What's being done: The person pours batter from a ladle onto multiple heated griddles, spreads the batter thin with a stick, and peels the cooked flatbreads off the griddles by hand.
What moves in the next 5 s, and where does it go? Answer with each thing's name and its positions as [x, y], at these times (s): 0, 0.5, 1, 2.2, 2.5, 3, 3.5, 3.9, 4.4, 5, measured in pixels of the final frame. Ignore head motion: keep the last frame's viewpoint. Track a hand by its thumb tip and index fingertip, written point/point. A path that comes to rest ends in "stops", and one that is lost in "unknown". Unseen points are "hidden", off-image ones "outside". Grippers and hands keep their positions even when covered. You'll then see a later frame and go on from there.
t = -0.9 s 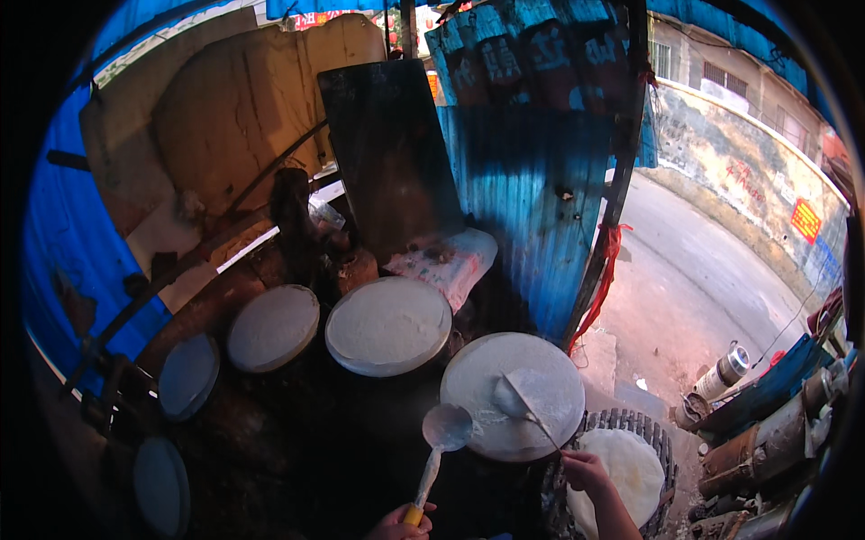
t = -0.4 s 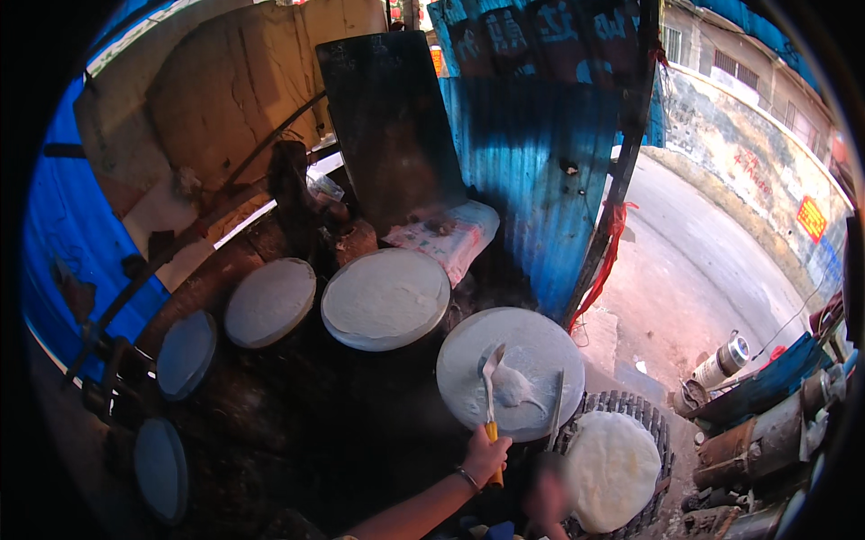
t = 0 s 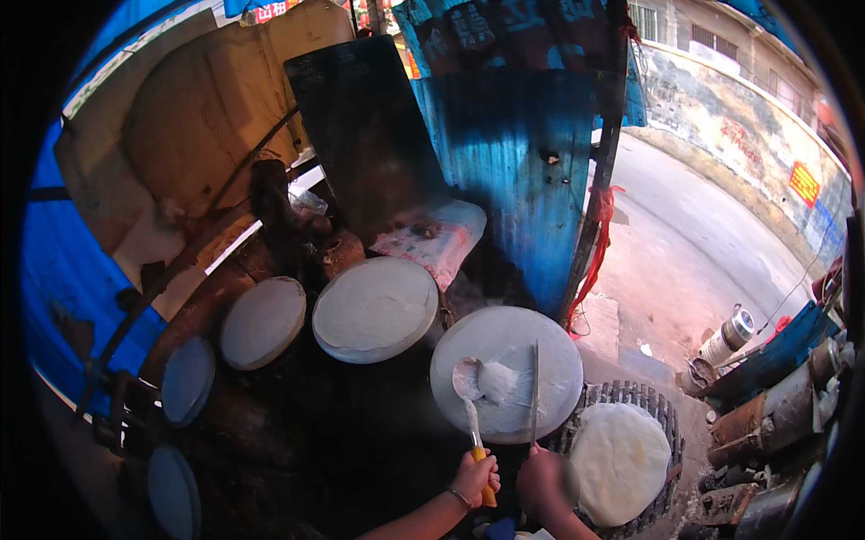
metal ladle with yellow handle: [473, 421] [446, 392] [369, 435] [258, 424] [259, 394] [210, 430] outside outside outside outside
long flat spreading stick: [535, 402] [511, 347] [543, 385] [421, 337] [389, 337] [398, 354] [286, 397] [211, 421] [179, 449] [135, 422]
thin round flatbread: [172, 491] [172, 491] [172, 491] [172, 491] [172, 491] [172, 491] [172, 491] [172, 491] [171, 494] [154, 493]
left hand: [498, 459]/[493, 453] [458, 426]/[465, 422] [374, 462]/[383, 455] [272, 461]/[274, 451] [267, 426]/[272, 414] [224, 462]/[224, 449] outside outside outside outside
right hand: [525, 451]/[521, 444] [521, 436]/[516, 423] [566, 432]/[567, 422] [426, 355]/[428, 346] [410, 366]/[411, 356] [407, 384]/[408, 376] [342, 395]/[339, 398] [237, 448]/[243, 449] [187, 467]/[192, 464] [163, 462]/[167, 464]

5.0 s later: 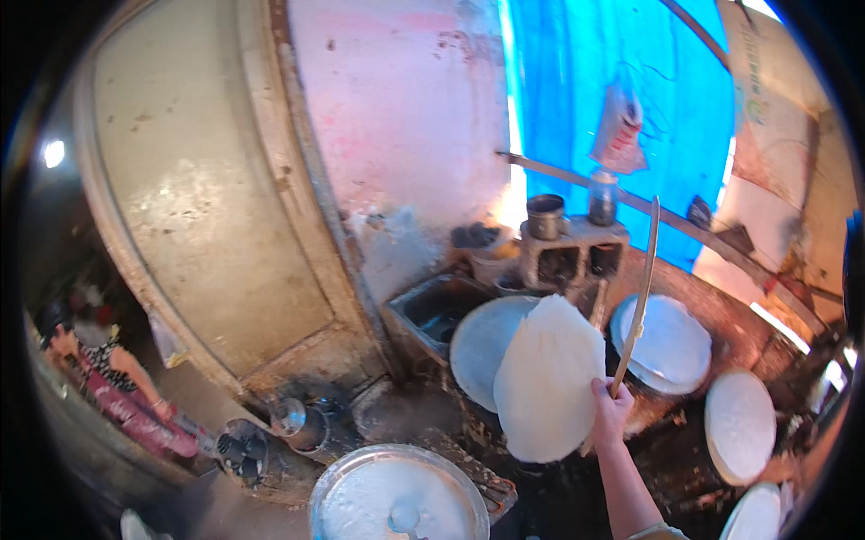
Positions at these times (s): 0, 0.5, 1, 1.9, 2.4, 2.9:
metal ladle with yellow handle: [409, 531] hidden hidden outside [420, 537] [405, 531]
long flat spreading stick: [635, 324] [727, 509] hidden hidden [542, 515] [450, 524]
thin round flatbread: [549, 381] outside hidden hidden hidden hidden
left hand: [421, 538]/outside [439, 526]/[429, 528] outside outside outside outside
right hand: [597, 382]/[596, 389] outside unknown

